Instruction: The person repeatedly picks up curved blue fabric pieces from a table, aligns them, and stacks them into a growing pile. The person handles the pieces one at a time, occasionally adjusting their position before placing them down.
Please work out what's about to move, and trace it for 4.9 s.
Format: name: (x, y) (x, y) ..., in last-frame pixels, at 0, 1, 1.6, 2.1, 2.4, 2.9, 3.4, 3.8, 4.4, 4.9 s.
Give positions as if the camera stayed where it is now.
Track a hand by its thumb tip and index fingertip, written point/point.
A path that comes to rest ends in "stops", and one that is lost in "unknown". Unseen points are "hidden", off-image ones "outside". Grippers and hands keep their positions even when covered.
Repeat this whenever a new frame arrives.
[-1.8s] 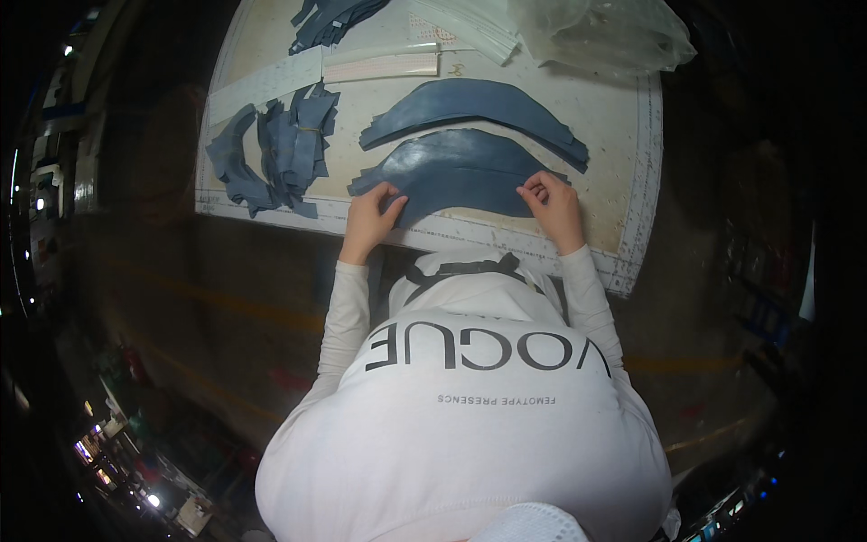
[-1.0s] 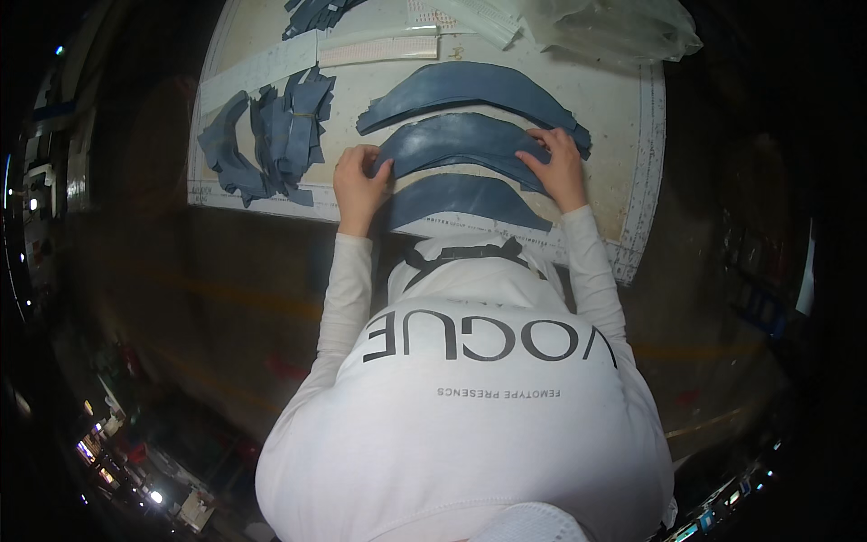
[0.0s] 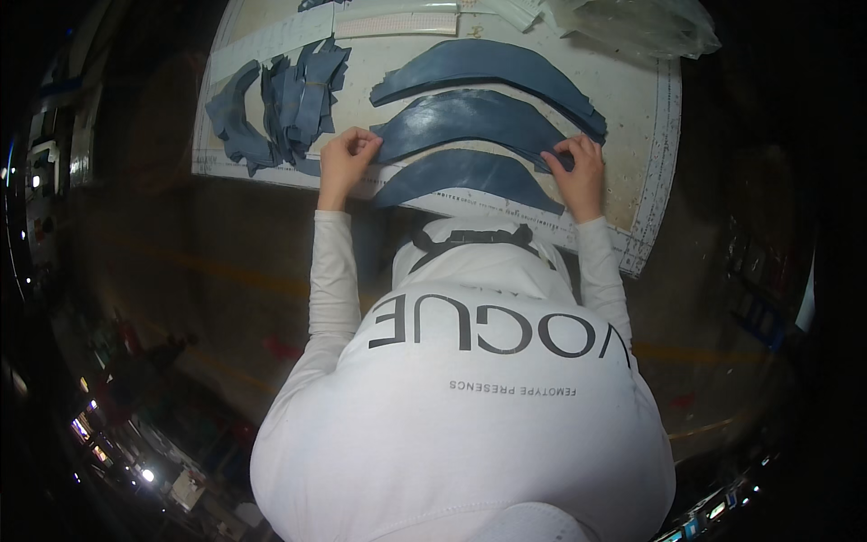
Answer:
curved blue fabric piece: (467, 171) (470, 172) (491, 63) stops
left hand: (379, 142)/(374, 142) (404, 163)/(393, 159) (438, 81)/(422, 47) (443, 90)/(432, 48) (450, 89)/(436, 43) (468, 155)/(454, 122) (456, 149)/(442, 118) (454, 155)/(440, 123) (449, 159)/(436, 126) (440, 132)/(425, 107)
right hand: (545, 156)/(559, 153) (538, 185)/(550, 181) (541, 96)/(553, 60) (531, 100)/(543, 52) (530, 99)/(543, 52) (533, 103)/(545, 58) (442, 133)/(432, 105) (446, 138)/(433, 112) (443, 143)/(428, 118) (515, 144)/(520, 115)

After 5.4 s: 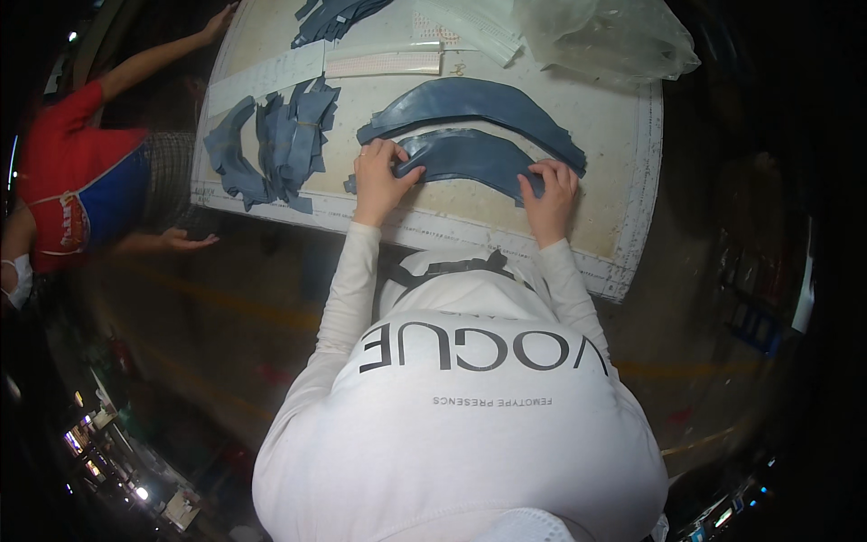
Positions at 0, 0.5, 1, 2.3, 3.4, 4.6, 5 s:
curved blue fabric piece: (465, 153) (460, 194) (460, 194) (454, 209) (472, 97) stops
curved blue fabric piece: hidden (461, 150) (465, 150) (460, 150) (454, 154) (456, 203) (456, 203)
curved blue fabric piece: hidden hidden hidden hidden hidden (456, 153) (453, 185)
left hand: (417, 168)/(402, 157) (391, 175)/(379, 168) (396, 157)/(390, 157) (392, 205)/(386, 198) (395, 168)/(383, 153) (393, 162)/(382, 155) (378, 194)/(373, 191)
right hand: (521, 178)/(532, 167) (530, 180)/(539, 162) (527, 173)/(541, 165) (520, 217)/(525, 206) (511, 182)/(519, 161) (525, 166)/(531, 157) (531, 200)/(534, 195)

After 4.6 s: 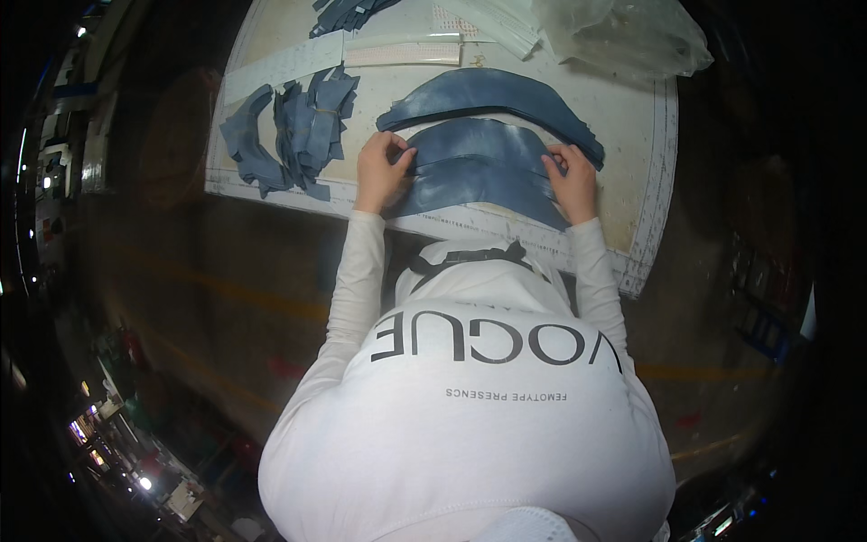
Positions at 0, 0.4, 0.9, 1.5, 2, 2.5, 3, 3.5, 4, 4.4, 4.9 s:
curved blue fabric piece: (478, 182) (478, 182) (484, 184) (491, 126) (495, 90) stops
curved blue fabric piece: (480, 137) (478, 167) (493, 142) (493, 142) (493, 142) (493, 142) (479, 142) (476, 197) stops
left hand: (412, 152)/(401, 144) (397, 183)/(392, 180) (413, 206)/(403, 193) (400, 127)/(398, 124) (421, 106)/(409, 91) (434, 123)/(418, 97) (415, 151)/(405, 144) (401, 175)/(391, 169) (414, 157)/(405, 152) (401, 164)/(398, 162) (396, 195)/(392, 191)
right hand: (543, 158)/(549, 149) (550, 192)/(553, 187) (548, 213)/(555, 208) (573, 147)/(578, 146) (563, 114)/(572, 107) (551, 137)/(565, 111) (534, 168)/(544, 158) (541, 187)/(548, 170) (532, 181)/(540, 156) (548, 179)/(554, 171) (537, 220)/(546, 202)

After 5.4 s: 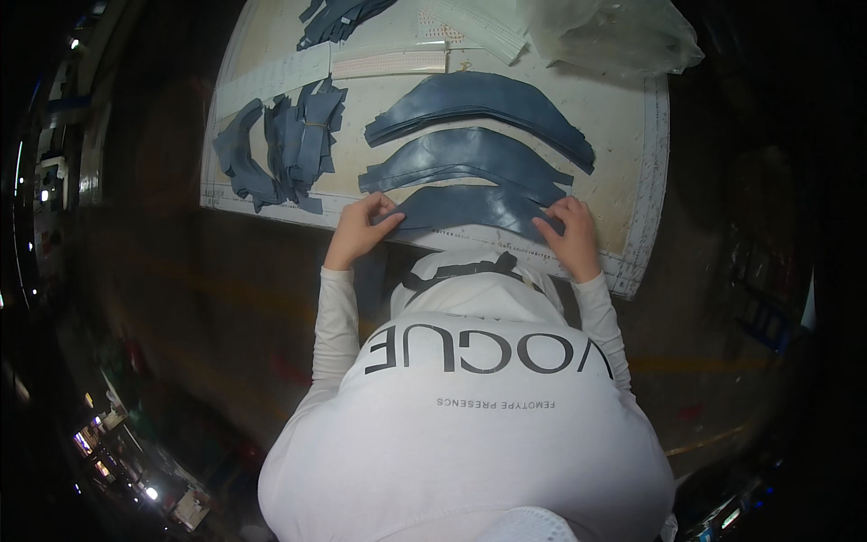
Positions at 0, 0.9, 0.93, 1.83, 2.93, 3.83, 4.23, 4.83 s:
curved blue fabric piece: (469, 206) (484, 94) stops
curved blue fabric piece: (469, 148) (472, 155) (472, 154) (471, 210) (471, 210) (480, 209) (481, 210) (470, 206)
curved blue fabric piece: hidden hidden hidden (469, 149) (471, 169) (469, 153) stops
left hand: (398, 215)/(389, 211) (412, 164)/(400, 150) (412, 167)/(399, 151) (399, 179)/(385, 166) (385, 187)/(384, 184) (410, 221)/(405, 211) (420, 237)/(406, 217) (391, 203)/(386, 202)
right hand: (536, 221)/(549, 215) (528, 180)/(542, 167) (526, 184)/(540, 171) (537, 169)/(548, 152) (557, 187)/(564, 183) (549, 236)/(558, 232) (539, 240)/(549, 224) (544, 221)/(553, 215)

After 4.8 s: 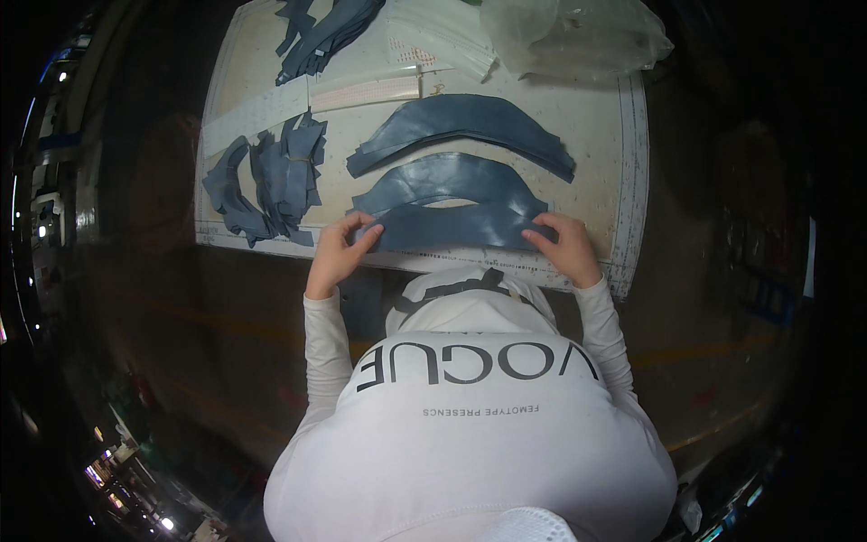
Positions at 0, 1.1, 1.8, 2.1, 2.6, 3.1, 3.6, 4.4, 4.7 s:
curved blue fabric piece: (454, 228) (458, 112) (458, 112) (458, 112) (458, 112) (458, 112) (458, 112) hidden hidden
curved blue fabric piece: (451, 175) (448, 175) (457, 224) (457, 224) (457, 224) (451, 225) (452, 228) (458, 116) (458, 116)
left hand: (377, 231)/(373, 231) (388, 192)/(376, 180) (389, 204)/(375, 186) (394, 198)/(378, 185) (385, 187)/(379, 178) (378, 241)/(375, 236) (389, 239)/(380, 235) (388, 168)/(379, 164) (399, 198)/(385, 184)
right hand: (528, 234)/(537, 227) (504, 205)/(513, 187) (526, 206)/(533, 188) (521, 204)/(531, 189) (524, 194)/(529, 191) (524, 247)/(532, 240) (514, 243)/(524, 237) (530, 180)/(543, 172) (509, 205)/(525, 194)

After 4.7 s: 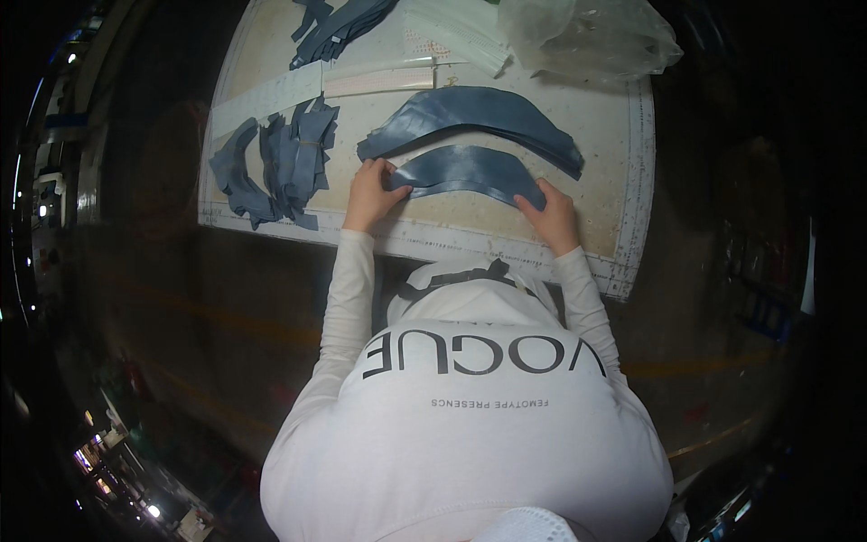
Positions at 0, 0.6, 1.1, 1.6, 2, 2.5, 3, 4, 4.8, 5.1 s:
curved blue fabric piece: (463, 168) (473, 204) (479, 197) (487, 198) (467, 207) (469, 180) (451, 183) (381, 154) (392, 156) (371, 151)
left hand: (407, 187)/(393, 172) (407, 223)/(398, 218) (469, 184)/(480, 184) (457, 197)/(475, 201) (445, 181)/(467, 187) (395, 159)/(443, 149) (377, 165)/(425, 149) (337, 150)/(353, 121) (351, 151)/(370, 124) (321, 148)/(337, 120)
right hand: (516, 200)/(531, 190) (548, 225)/(552, 218) (518, 203)/(502, 210) (521, 197)/(518, 212) (484, 194)/(491, 210) (503, 136)/(529, 164) (477, 129)/(501, 163) (426, 55)/(424, 51) (424, 52)/(425, 49) (397, 41)/(395, 39)

